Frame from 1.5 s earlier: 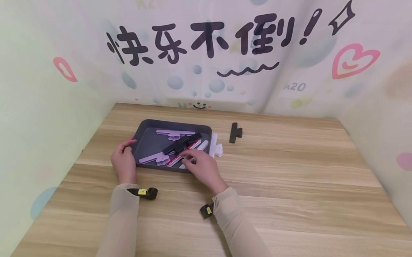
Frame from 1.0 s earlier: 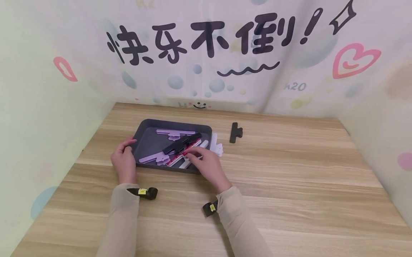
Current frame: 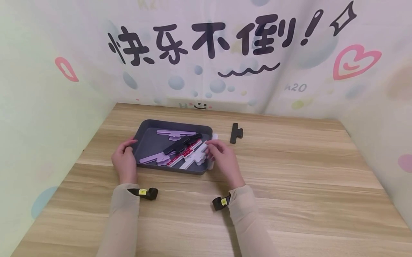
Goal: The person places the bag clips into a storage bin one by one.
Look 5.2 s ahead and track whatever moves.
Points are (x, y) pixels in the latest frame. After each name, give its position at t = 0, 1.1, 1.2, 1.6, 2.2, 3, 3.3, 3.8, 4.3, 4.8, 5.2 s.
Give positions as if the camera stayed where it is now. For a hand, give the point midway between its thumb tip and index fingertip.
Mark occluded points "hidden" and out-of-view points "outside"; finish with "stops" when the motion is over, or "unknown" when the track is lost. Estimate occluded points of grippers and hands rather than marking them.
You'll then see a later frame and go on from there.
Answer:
long white bag clip: (213, 150) (213, 150) (213, 150) (213, 150) (213, 150) (214, 151) (215, 150) (218, 144) (208, 144) (200, 146) (198, 147)
right hand: (207, 144) (224, 144) (225, 145) (224, 147) (218, 149) (218, 149) (219, 148) (223, 143) (214, 143) (205, 145) (204, 145)

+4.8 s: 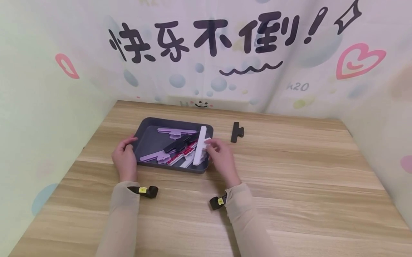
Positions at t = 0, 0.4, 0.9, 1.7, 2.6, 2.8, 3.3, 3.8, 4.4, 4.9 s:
right hand: (206, 144) (204, 144) (208, 143) (227, 140) (241, 132) (245, 130) (245, 130) (240, 133) stops

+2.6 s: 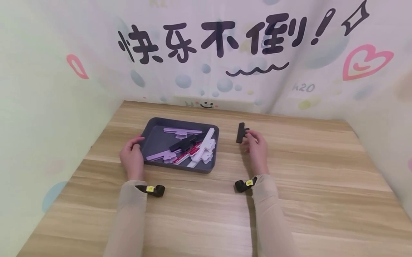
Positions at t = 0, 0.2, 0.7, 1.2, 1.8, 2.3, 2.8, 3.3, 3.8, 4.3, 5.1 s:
short black bag clip: (242, 133) (242, 133) (242, 133) (241, 132) (242, 134) (242, 137) (242, 137) (242, 138) (241, 135) (235, 129) (207, 132)
right hand: (246, 133) (251, 131) (251, 131) (246, 134) (246, 134) (245, 136) (247, 134) (247, 135) (246, 132) (240, 127) (212, 130)

